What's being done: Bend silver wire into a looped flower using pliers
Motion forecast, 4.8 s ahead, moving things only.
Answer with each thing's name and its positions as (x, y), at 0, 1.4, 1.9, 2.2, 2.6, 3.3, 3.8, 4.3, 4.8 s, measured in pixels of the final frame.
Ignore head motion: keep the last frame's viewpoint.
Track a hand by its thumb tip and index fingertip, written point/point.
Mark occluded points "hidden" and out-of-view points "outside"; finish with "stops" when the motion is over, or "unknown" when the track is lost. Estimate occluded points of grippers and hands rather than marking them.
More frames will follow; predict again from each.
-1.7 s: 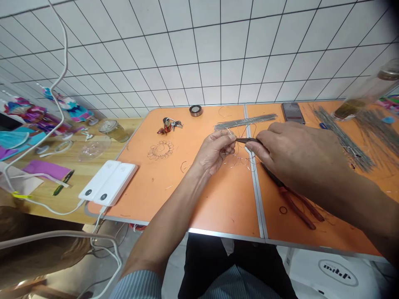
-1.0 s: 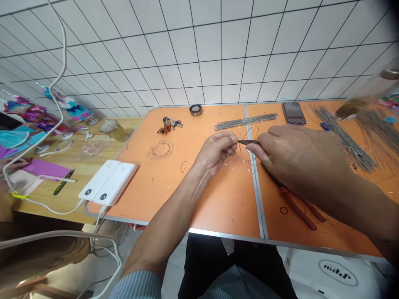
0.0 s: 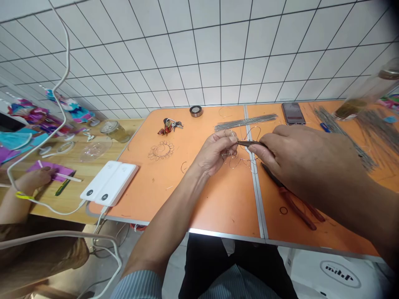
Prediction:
yellow-handled pliers: (257, 144) (258, 144) (270, 140) (238, 151) (244, 152) (255, 127) (250, 128) (246, 125) (270, 138)
looped silver wire piece: (236, 149) (237, 149) (231, 146) (233, 155) (232, 155) (239, 151) (239, 151) (236, 153) (234, 148)
left hand: (243, 138)/(233, 142) (244, 139)/(236, 144) (238, 134)/(231, 140) (239, 136)/(231, 144) (241, 140)/(235, 146) (244, 135)/(242, 130) (251, 147)/(244, 134) (245, 141)/(237, 131) (237, 132)/(230, 124)
right hand: (259, 146)/(273, 162) (256, 147)/(273, 158) (259, 145)/(265, 146) (249, 146)/(245, 152) (244, 145)/(243, 149) (248, 132)/(247, 137) (242, 127)/(244, 137) (239, 125)/(238, 130) (269, 142)/(277, 145)

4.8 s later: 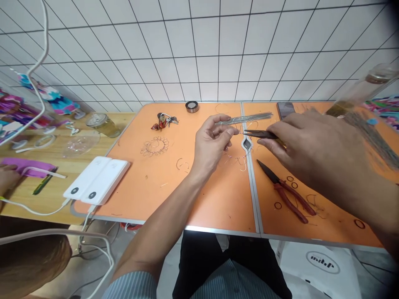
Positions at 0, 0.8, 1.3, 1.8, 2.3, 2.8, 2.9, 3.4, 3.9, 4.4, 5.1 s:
yellow-handled pliers: (268, 135) (256, 137) (256, 137) (257, 137) (258, 137) (256, 136) (255, 136) (257, 137) (258, 135) (260, 137) (249, 121)
left hand: (236, 128)/(230, 120) (237, 127)/(228, 121) (237, 128)/(229, 122) (236, 129)/(229, 122) (234, 127)/(226, 121) (236, 128)/(230, 122) (237, 128)/(230, 122) (238, 127)/(231, 122) (238, 127)/(229, 121) (239, 130)/(231, 122) (241, 138)/(236, 125)
right hand: (267, 138)/(274, 142) (252, 139)/(265, 147) (254, 140)/(267, 145) (253, 141)/(264, 142) (254, 140)/(267, 146) (251, 137)/(267, 148) (251, 136)/(268, 149) (251, 138)/(265, 146) (250, 136)/(261, 144) (248, 137)/(269, 150) (241, 123)/(240, 126)

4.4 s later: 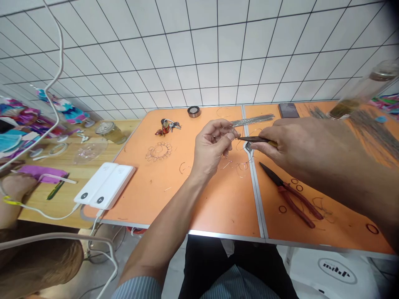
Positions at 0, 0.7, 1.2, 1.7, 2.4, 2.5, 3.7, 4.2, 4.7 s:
yellow-handled pliers: (259, 140) (248, 124) (246, 125) (252, 136) (280, 128) (277, 131) (271, 140) stops
looped silver wire piece: (235, 149) (237, 152) (237, 154) (234, 152) (232, 146) (233, 146) (237, 156) stops
left hand: (238, 134)/(230, 126) (241, 141)/(236, 128) (241, 138)/(238, 129) (235, 134)/(236, 132) (228, 127)/(226, 128) (230, 127)/(227, 129) (241, 135)/(238, 142) (243, 142)/(238, 147) (243, 142)/(239, 144)
right hand: (248, 140)/(270, 153) (240, 127)/(239, 130) (242, 130)/(245, 137) (247, 136)/(237, 138) (263, 130)/(265, 133) (261, 134)/(264, 135) (258, 147)/(260, 145) stops

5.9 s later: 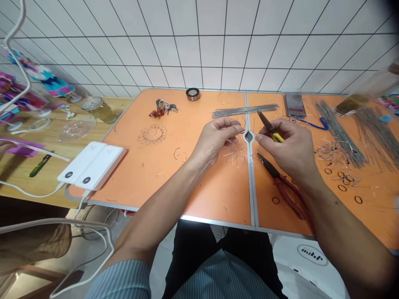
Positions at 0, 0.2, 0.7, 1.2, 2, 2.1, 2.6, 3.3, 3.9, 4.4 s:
yellow-handled pliers: (272, 131) (272, 132) (273, 132) (275, 131) (284, 126) (286, 124) (232, 170) (233, 175) stops
looped silver wire piece: (236, 145) (235, 146) (235, 146) (234, 144) (222, 136) (214, 125) (198, 113) (223, 133) (232, 136) (232, 137)
left hand: (246, 127)/(239, 129) (246, 126)/(238, 130) (244, 125)/(236, 130) (246, 123)/(235, 128) (224, 108)/(217, 114) (207, 99)/(206, 105) (190, 86)/(189, 97) (221, 111)/(219, 115) (232, 120)/(229, 124) (234, 119)/(229, 125)
right hand: (258, 136)/(261, 136) (257, 136)/(260, 136) (257, 136)/(261, 136) (260, 134)/(263, 135) (269, 128)/(269, 126) (270, 127)/(271, 124) (227, 174)/(231, 173) (256, 136)/(252, 136) (248, 144)/(238, 140) (252, 145)/(233, 144)

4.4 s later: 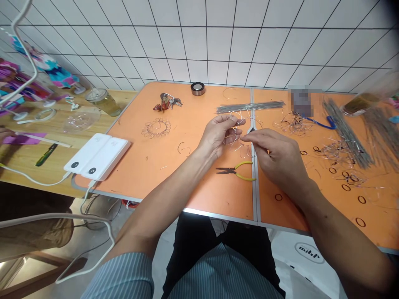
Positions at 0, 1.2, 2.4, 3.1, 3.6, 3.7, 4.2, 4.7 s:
looped silver wire piece: (238, 133) (230, 125) (234, 125) (239, 129) (238, 131) (239, 132) (242, 136) (241, 139)
left hand: (240, 115)/(235, 120) (233, 104)/(225, 111) (240, 103)/(229, 113) (252, 114)/(239, 119) (246, 112)/(238, 117) (247, 113)/(238, 119) (254, 117)/(243, 123) (256, 121)/(245, 125)
right hand: (258, 141)/(238, 140) (268, 131)/(264, 124) (268, 138)/(247, 130) (275, 126)/(275, 129) (260, 132)/(262, 134) (254, 134)/(261, 136) (254, 135)/(262, 139) (252, 135)/(247, 138)

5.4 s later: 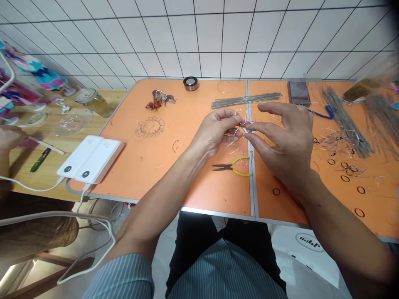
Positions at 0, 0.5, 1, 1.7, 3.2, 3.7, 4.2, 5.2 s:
looped silver wire piece: (235, 133) (230, 129) (231, 128) (230, 125) (241, 133) stops
left hand: (250, 114)/(238, 120) (244, 107)/(233, 113) (244, 103)/(231, 111) (243, 104)/(230, 111) (260, 121)/(243, 126) (260, 122)/(243, 127) (263, 123)/(244, 128) (262, 125)/(242, 128)
right hand: (248, 130)/(246, 130) (235, 143)/(243, 139) (254, 129)/(256, 127) (264, 122)/(258, 127) (263, 122)/(261, 125) stops

